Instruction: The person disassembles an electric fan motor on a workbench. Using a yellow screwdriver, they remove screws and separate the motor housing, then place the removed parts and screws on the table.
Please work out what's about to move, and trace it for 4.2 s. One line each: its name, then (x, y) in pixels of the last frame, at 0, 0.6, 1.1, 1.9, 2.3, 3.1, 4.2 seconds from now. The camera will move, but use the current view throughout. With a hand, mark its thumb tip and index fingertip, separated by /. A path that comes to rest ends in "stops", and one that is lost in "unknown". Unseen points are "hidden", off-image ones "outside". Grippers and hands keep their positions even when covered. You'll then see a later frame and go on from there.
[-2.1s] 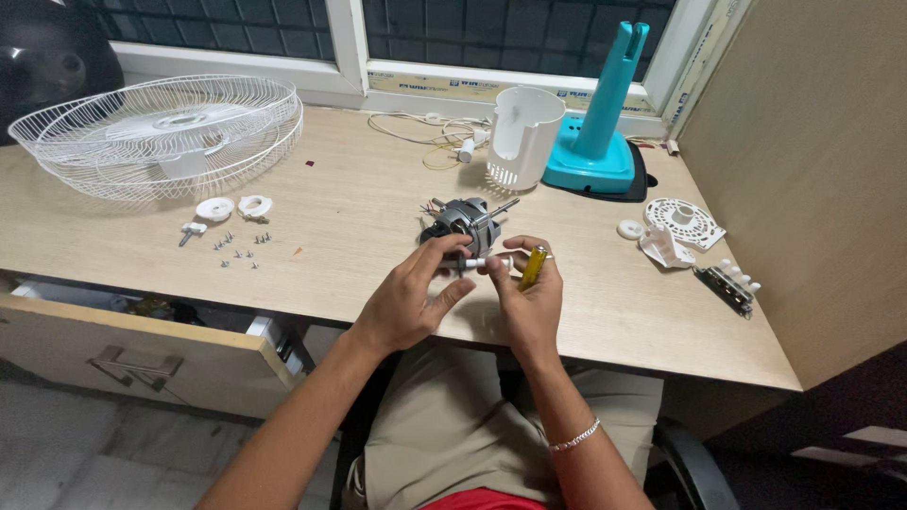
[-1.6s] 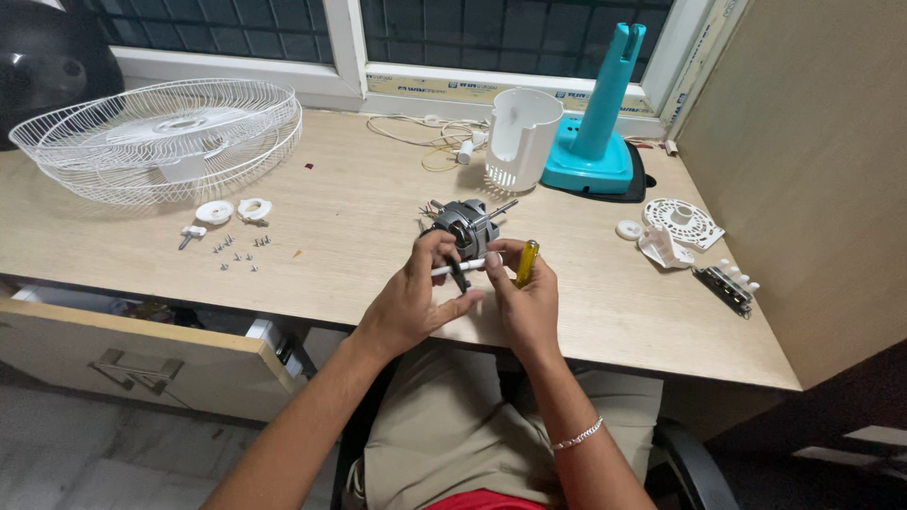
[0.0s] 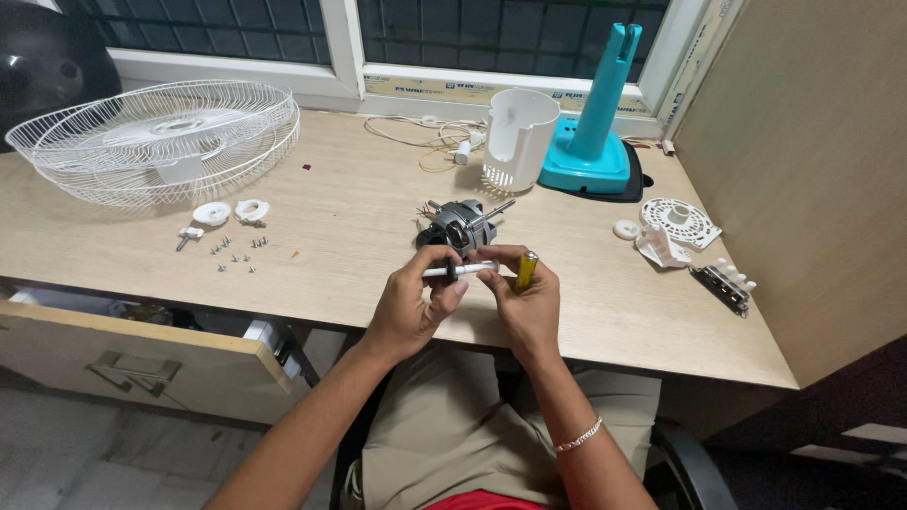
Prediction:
yellow screwdriver: (526, 272) (532, 271) (558, 271) (603, 257) (590, 260) (577, 263) (560, 273)
white rod with black cover plate: (455, 269) (471, 267) (510, 253) (583, 264) (578, 244) (596, 242) (615, 238)
left hand: (466, 282)/(458, 262) (485, 297)/(456, 235) (454, 266)/(427, 228) (429, 253)/(424, 230) (436, 257)/(428, 232) (437, 258)/(428, 236) (448, 265)/(420, 241)
right hand: (478, 271)/(481, 252) (501, 256)/(495, 259) (522, 251)/(518, 260) (592, 263)/(603, 252) (578, 267)/(593, 246) (564, 269)/(577, 255) (549, 281)/(554, 271)

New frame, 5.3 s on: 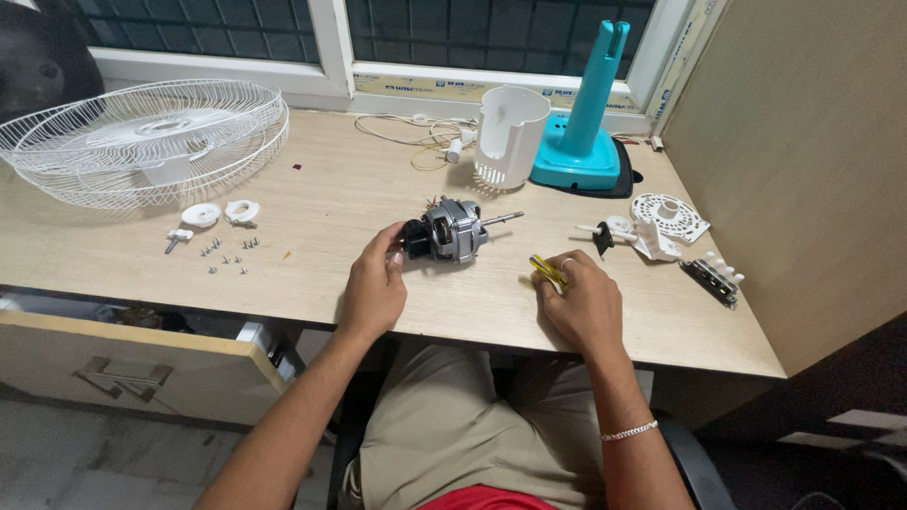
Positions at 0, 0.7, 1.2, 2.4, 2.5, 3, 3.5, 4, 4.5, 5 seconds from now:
grey and black fan motor: (448, 231) (458, 234) (458, 233) (459, 237) (459, 237) (458, 236) (459, 238) (462, 236) stops
yellow screwdriver: (548, 272) (549, 272) (549, 272) (550, 271) (550, 271) (552, 270) (552, 271) (553, 272) (568, 259) (549, 267)
left hand: (396, 258)/(401, 224) (440, 268)/(431, 257) (436, 274)/(432, 262) (418, 268)/(417, 239) (421, 267)/(420, 240) (430, 269)/(420, 242) (423, 273)/(408, 231) (408, 283)/(414, 235) (451, 256)/(468, 221) (461, 260)/(476, 221)
right hand: (536, 278)/(547, 272) (536, 279)/(546, 273) (535, 278)/(546, 272) (538, 279)/(547, 274) (537, 278)/(548, 274) (538, 277)/(548, 269) (534, 276)/(548, 267) (534, 271)/(548, 265) (548, 258)/(554, 264) (541, 263)/(549, 257)

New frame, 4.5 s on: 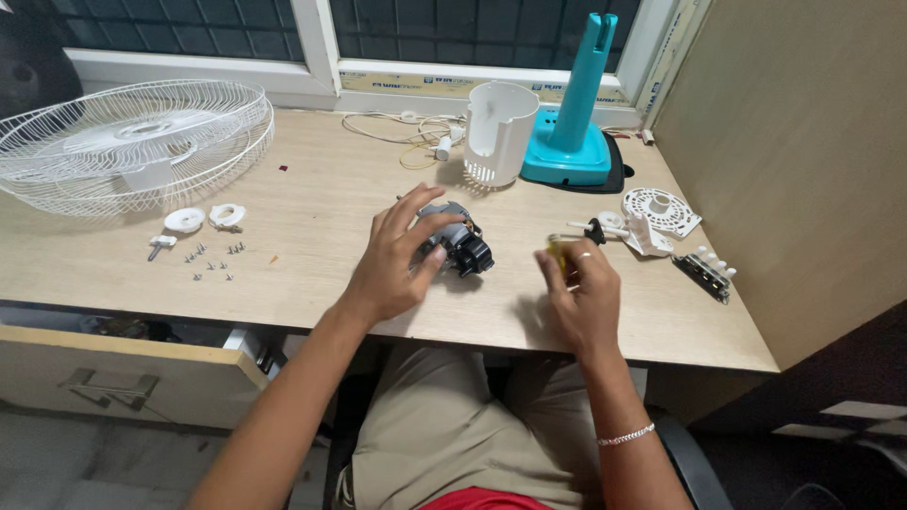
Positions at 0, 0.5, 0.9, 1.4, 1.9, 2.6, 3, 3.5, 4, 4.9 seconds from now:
yellow screwdriver: (558, 258) (539, 267) (525, 258) (505, 267) (486, 275) (498, 266) (510, 247) (494, 257) (487, 259) (487, 267)
right hand: (539, 257)/(545, 263) (531, 263)/(539, 257) (523, 267)/(533, 253) (501, 272)/(505, 260) (484, 283)/(489, 274) (505, 269)/(504, 265) (518, 246)/(517, 254) (496, 257)/(500, 259) (490, 260)/(497, 258) (492, 271)/(490, 254)

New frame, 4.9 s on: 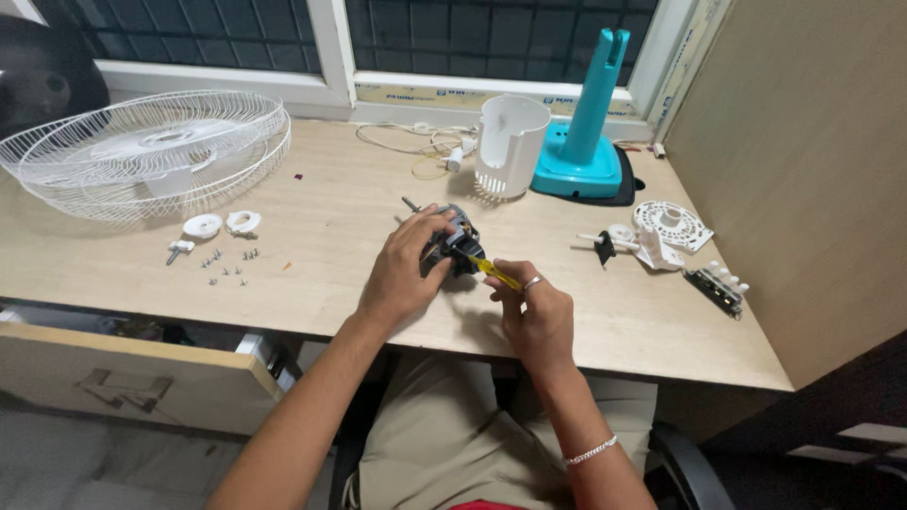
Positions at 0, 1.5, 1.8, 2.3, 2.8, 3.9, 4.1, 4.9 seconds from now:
left hand: (449, 262)/(452, 231) (453, 261)/(454, 231) (453, 261)/(453, 232) (454, 260)/(454, 232) (451, 262)/(450, 231) (448, 265)/(451, 226) (448, 265)/(451, 226) (450, 266)/(419, 195)
right hand: (500, 278)/(498, 261) (487, 269)/(498, 263) (490, 279)/(492, 267) (484, 269)/(503, 265) (483, 278)/(509, 268) (482, 276)/(502, 256) (476, 280)/(494, 263) (488, 278)/(497, 249)

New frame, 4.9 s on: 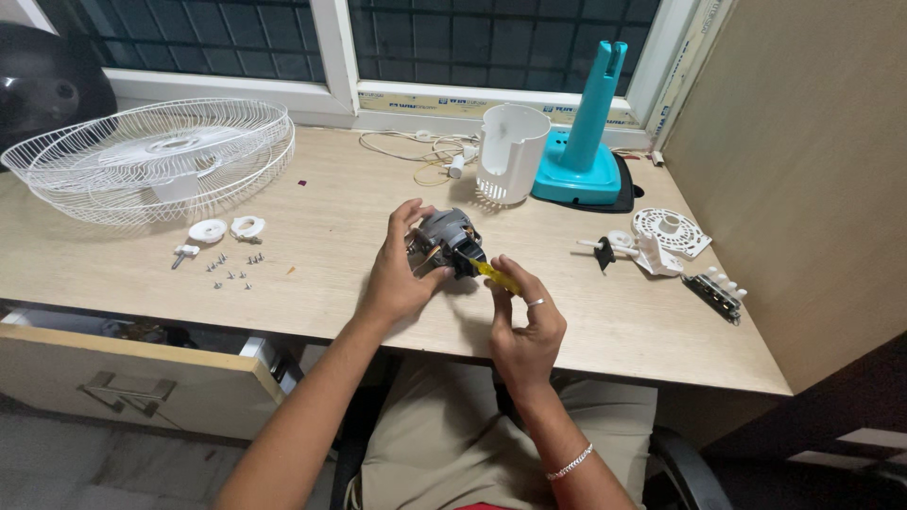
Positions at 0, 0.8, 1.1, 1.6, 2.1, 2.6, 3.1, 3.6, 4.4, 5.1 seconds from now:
yellow screwdriver: (495, 275) (490, 275) (488, 272) (488, 277) (488, 276) (490, 274) (498, 274) (527, 272) (497, 270) (496, 269)
left hand: (452, 273)/(422, 202) (452, 267)/(441, 230) (452, 267)/(441, 230) (451, 266)/(442, 228) (449, 266)/(440, 228) (451, 266)/(442, 228) (450, 265)/(456, 251) stops
right hand: (490, 285)/(499, 256) (491, 288)/(501, 260) (494, 288)/(497, 254) (488, 291)/(502, 259) (484, 290)/(497, 260) (497, 289)/(503, 264) (508, 286)/(516, 268) (544, 274)/(549, 265) (507, 282)/(515, 271) (502, 283)/(511, 267)

